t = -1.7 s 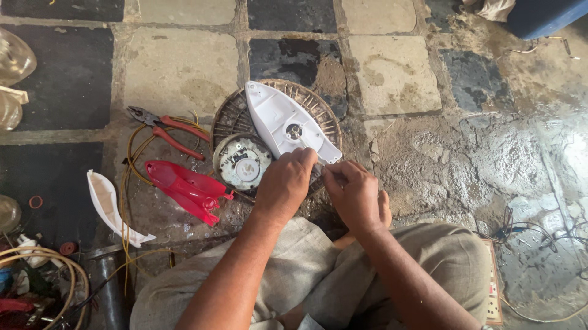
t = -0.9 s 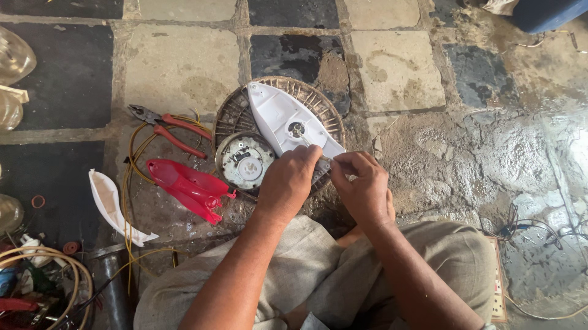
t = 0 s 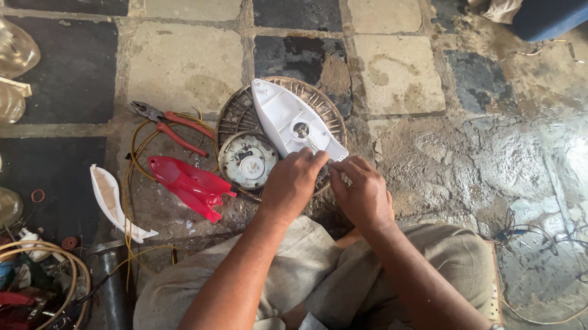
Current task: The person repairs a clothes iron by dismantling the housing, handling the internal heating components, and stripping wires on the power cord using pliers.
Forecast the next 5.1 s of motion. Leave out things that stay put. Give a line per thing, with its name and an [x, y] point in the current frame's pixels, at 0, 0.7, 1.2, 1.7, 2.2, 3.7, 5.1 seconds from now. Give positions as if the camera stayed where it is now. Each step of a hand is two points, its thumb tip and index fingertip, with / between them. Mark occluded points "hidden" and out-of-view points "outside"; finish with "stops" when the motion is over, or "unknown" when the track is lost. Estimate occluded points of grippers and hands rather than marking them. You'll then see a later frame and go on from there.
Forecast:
white iron body: [296, 122] [296, 120] [296, 120] [295, 122] [295, 121] [293, 127] [314, 134]
left hand: [313, 165]/[322, 153] [314, 165]/[322, 159] [314, 164]/[322, 156] [313, 166]/[321, 158] [313, 165]/[321, 156] [320, 164]/[324, 155] [237, 159]/[242, 154]
right hand: [334, 172]/[335, 165] [333, 170]/[334, 162] [331, 169]/[334, 165] [333, 170]/[335, 164] [333, 169]/[335, 165] [360, 166]/[364, 161] [355, 218]/[354, 213]

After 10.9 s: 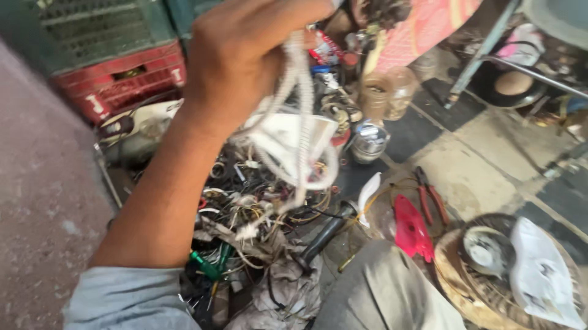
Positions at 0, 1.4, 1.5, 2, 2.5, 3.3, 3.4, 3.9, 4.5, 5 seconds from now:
white braided power cord with plastic cover: [289, 151] [501, 305] [501, 300] [490, 302] outside outside outside outside outside outside
left hand: [298, 35]/[313, 18] [369, 204]/[390, 177] [485, 304]/[507, 236] [508, 329]/[506, 306] outside outside [518, 327]/[515, 326] [520, 321]/[518, 323] [516, 316]/[519, 317] [517, 323]/[527, 326]
right hand: [487, 315]/[496, 302] [587, 294]/[549, 295] outside/[559, 294] [537, 312]/[508, 300] outside outside outside outside outside outside

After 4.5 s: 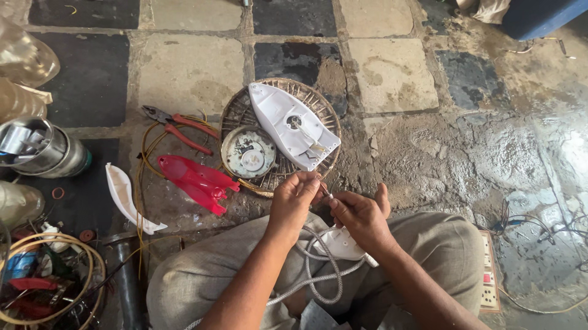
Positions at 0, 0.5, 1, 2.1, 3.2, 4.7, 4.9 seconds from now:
left hand: [316, 181]/[319, 177] [321, 189]/[327, 182] [327, 186]/[329, 186] [322, 186]/[324, 190] [321, 190]/[323, 194] [326, 189]/[324, 190] [323, 187]/[324, 187]
right hand: [331, 203]/[328, 200] [334, 201]/[330, 203] [334, 204]/[331, 204] [249, 144]/[243, 138] [381, 127]/[384, 122] [240, 144]/[237, 141] [238, 145]/[238, 144]

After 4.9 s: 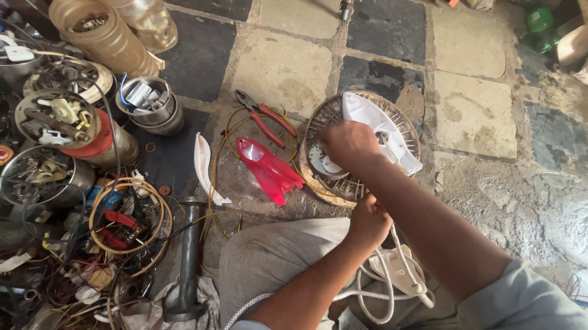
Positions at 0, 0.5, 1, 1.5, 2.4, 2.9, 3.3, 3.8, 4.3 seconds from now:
left hand: [392, 202]/[392, 202] [396, 203]/[392, 199] [396, 203]/[392, 195] [395, 201]/[394, 205] [413, 209]/[402, 206] [402, 201]/[400, 210] [399, 200]/[394, 203] [398, 203]/[400, 207] [407, 208]/[405, 207]
right hand: [324, 143]/[323, 142] [318, 149]/[316, 142] [321, 150]/[320, 145] [343, 131]/[342, 121] [392, 238]/[386, 237] [397, 235]/[395, 229] [396, 234]/[394, 229] [398, 234]/[398, 229] [400, 226]/[395, 226]

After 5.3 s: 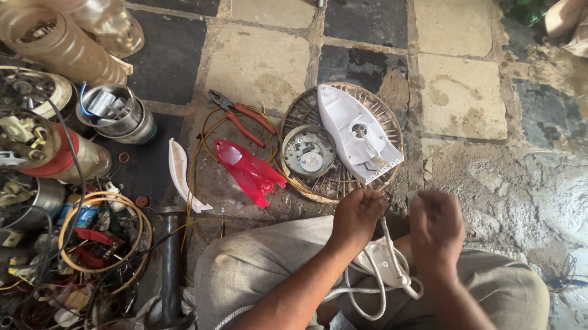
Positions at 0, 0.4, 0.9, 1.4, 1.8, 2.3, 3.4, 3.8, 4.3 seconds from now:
white braided power cord with plastic cover: [379, 268] [380, 268] [378, 269] [378, 265] [379, 261] [382, 260] [385, 263] [382, 255] [377, 250]
left hand: [385, 200]/[384, 201] [385, 203]/[384, 203] [390, 202]/[388, 202] [391, 206]/[389, 201] [385, 203]/[387, 198] [388, 200]/[391, 197] [388, 200]/[386, 198] [377, 177]/[374, 167] [371, 180]/[378, 166]
right hand: [411, 197]/[415, 192] [309, 157]/[308, 151] [312, 145]/[313, 141] [431, 183]/[425, 179] [415, 199]/[410, 193] [404, 201]/[402, 197] [398, 200]/[396, 194] [391, 186]/[390, 179] [391, 180]/[389, 174]

